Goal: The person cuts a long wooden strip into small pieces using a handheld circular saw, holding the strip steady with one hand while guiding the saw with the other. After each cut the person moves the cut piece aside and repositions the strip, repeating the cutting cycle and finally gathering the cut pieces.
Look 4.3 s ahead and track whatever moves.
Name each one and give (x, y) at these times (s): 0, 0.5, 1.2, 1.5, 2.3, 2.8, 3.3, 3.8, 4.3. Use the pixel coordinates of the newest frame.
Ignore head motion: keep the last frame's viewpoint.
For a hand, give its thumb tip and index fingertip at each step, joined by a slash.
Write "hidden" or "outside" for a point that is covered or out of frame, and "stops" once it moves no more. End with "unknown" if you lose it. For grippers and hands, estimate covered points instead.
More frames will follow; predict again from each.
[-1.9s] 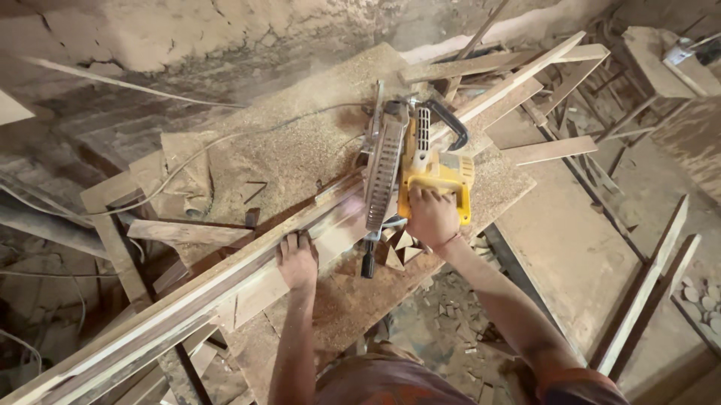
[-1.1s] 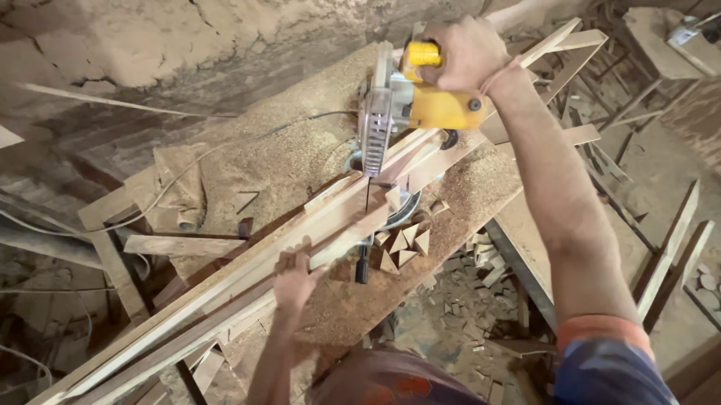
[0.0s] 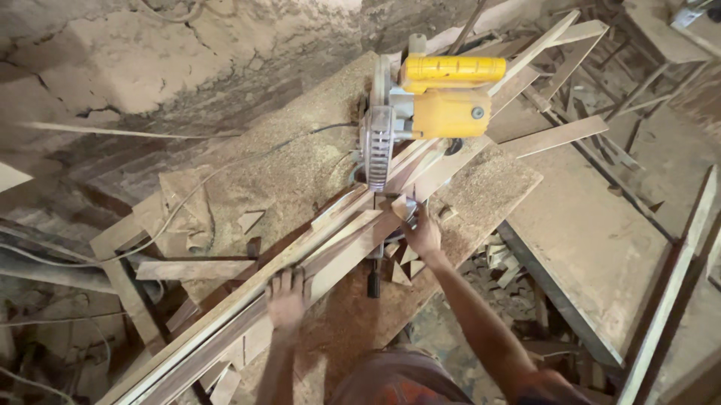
yellow miter saw head: (430, 110) (430, 110) (430, 110) (433, 110) (417, 147) (421, 170) (414, 172) (413, 166) (426, 110)
triangular wood piece: (402, 207) (457, 238) (435, 244) stops
left hand: (312, 273)/(301, 261) (319, 260)/(309, 249) (318, 261)/(305, 252) (319, 261)/(308, 251) (320, 254)/(311, 247) (320, 257)/(309, 247) (317, 257)/(307, 247) (319, 254)/(306, 248) (346, 276)/(319, 254)
right hand: (401, 216)/(415, 197) (448, 239)/(468, 222) (525, 170)/(531, 154) (470, 92)/(470, 60) (439, 178)/(426, 159) (424, 215)/(416, 190) (421, 217)/(414, 198) (424, 204)/(412, 192) (430, 93)/(451, 59)

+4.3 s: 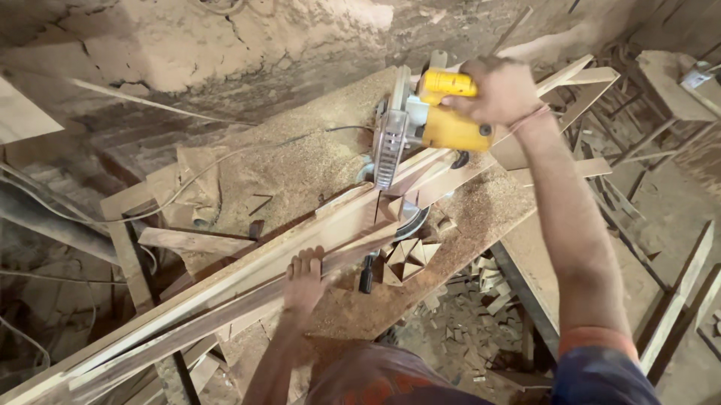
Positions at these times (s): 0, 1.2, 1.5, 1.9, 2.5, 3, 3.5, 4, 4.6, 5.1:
yellow miter saw head: (439, 121) (442, 130) (442, 130) (442, 130) (445, 127) (427, 162) (427, 181) (426, 176) (440, 129) (439, 128)
long wooden strip: (239, 306) (240, 304) (248, 299) (249, 288) (247, 285) (241, 292) (240, 288) (241, 291) (249, 305) (238, 295)
triangular wood piece: (394, 208) (417, 219) (421, 266) (414, 256) stops
left hand: (340, 272)/(317, 246) (311, 272)/(305, 250) (311, 261)/(305, 250) (321, 250)/(316, 240) (320, 245)/(315, 238) (321, 246)/(316, 239) (318, 246)/(315, 236) (324, 246)/(315, 235) (329, 270)/(325, 252) (312, 254)/(315, 235)
right hand: (445, 103)/(468, 75) (417, 224)/(419, 225) (413, 269)/(417, 260) (489, 220)/(497, 209) (447, 115)/(442, 100) (434, 190)/(433, 175) (419, 218)/(420, 202) (422, 213)/(420, 194) (438, 101)/(456, 80) (436, 105)/(450, 79)

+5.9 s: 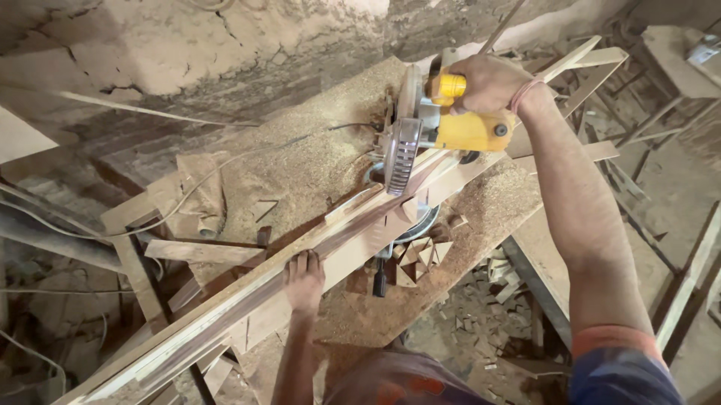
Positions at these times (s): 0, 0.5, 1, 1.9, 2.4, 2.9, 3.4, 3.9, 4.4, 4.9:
yellow miter saw head: (451, 126) (433, 153) (434, 181) (433, 182) (447, 128) (447, 128) (449, 130) (451, 130) (435, 163) (432, 181)
long wooden strip: (257, 295) (262, 296) (259, 297) (262, 293) (279, 298) (267, 300) (265, 290) (277, 286) (277, 288) (273, 291)
left hand: (320, 255)/(311, 246) (321, 256)/(311, 244) (320, 257)/(311, 246) (326, 257)/(316, 245) (349, 268)/(332, 247) (321, 250)/(316, 239) (320, 261)/(311, 253) (336, 248)/(327, 241) stops
right hand: (452, 116)/(444, 88) (444, 169)/(446, 152) (433, 217)/(430, 195) (437, 217)/(430, 196) (445, 110)/(459, 82) (448, 107)/(458, 80) (447, 115)/(457, 94) (449, 118)/(458, 95) (443, 196)/(444, 181) (433, 229)/(435, 214)

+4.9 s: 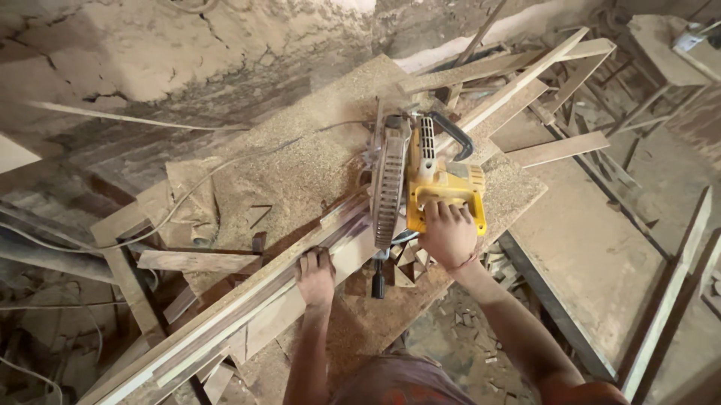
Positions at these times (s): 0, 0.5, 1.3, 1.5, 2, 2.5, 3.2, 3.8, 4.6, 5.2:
yellow miter saw head: (427, 180) (427, 176) (441, 127) (441, 127) (441, 129) (442, 130) (431, 161) (429, 176) (427, 167) (439, 125)
long wooden strip: (270, 297) (275, 291) (278, 301) (274, 300) (273, 289) (282, 286) (284, 285) (283, 289) (286, 283) (298, 298)
right hand: (429, 228)/(431, 212) (436, 213)/(432, 201) (445, 101)/(453, 84) (448, 103)/(453, 86) (446, 104)/(455, 85) (444, 118)/(454, 98) (448, 186)/(438, 174) (433, 225)/(430, 209) (436, 190)/(427, 179) (442, 106)/(449, 84)

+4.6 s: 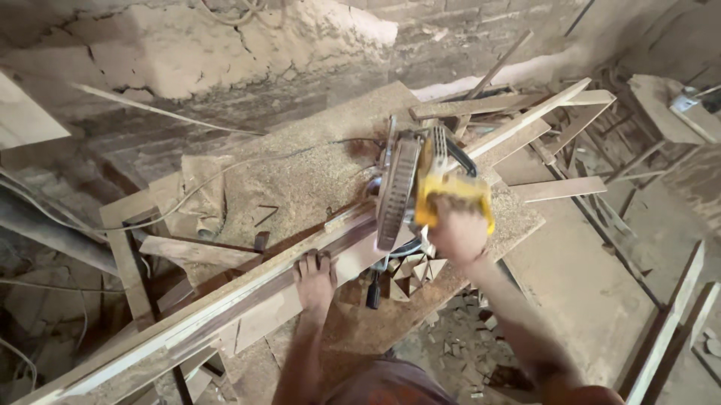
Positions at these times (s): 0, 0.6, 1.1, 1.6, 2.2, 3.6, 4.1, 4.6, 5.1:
yellow miter saw head: (433, 186) (447, 147) (446, 149) (448, 152) (434, 178) (430, 195) (448, 152) stops
long wooden strip: (282, 286) (292, 303) (287, 289) (289, 281) (291, 281) (289, 281) (307, 287) (290, 276) (297, 284)
left hand: (334, 262)/(326, 250) (332, 274)/(327, 265) (321, 271)/(308, 260) (333, 257)/(321, 249) (334, 259)/(324, 248) (334, 258)/(322, 247) (353, 276)/(345, 257) (339, 254)/(333, 242) (334, 264)/(324, 248)
right hand: (439, 208)/(431, 196) (452, 130)/(460, 111) (452, 131)/(468, 121) (450, 141)/(456, 122) (453, 192)/(443, 186) (429, 231)/(426, 216) (449, 132)/(461, 117) (454, 131)/(458, 112) (453, 132)/(462, 118)

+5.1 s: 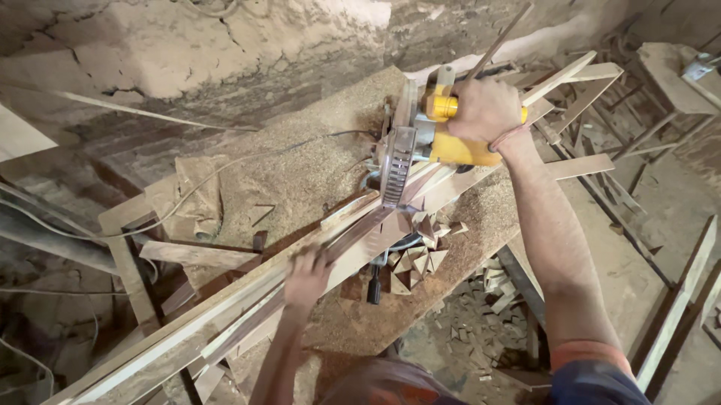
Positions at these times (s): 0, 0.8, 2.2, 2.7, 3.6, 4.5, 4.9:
yellow miter saw head: (444, 138) (445, 142) (430, 191) (428, 162) (444, 133) (445, 134) (445, 140)
long wooden strip: (299, 281) (303, 270) (303, 273) (301, 272) (324, 283) (305, 267) (314, 264)
left hand: (334, 260)/(323, 244) (335, 251)/(322, 248) (333, 250)/(323, 245) (348, 261)/(327, 246) (372, 269)/(350, 244) (323, 259)/(313, 250) (334, 253)/(323, 245)
right hand: (448, 120)/(457, 106) (444, 131)/(456, 108) (431, 235)/(430, 217) (438, 170)/(442, 154) (452, 109)/(455, 89) (448, 115)/(451, 91) (445, 121)/(455, 101)

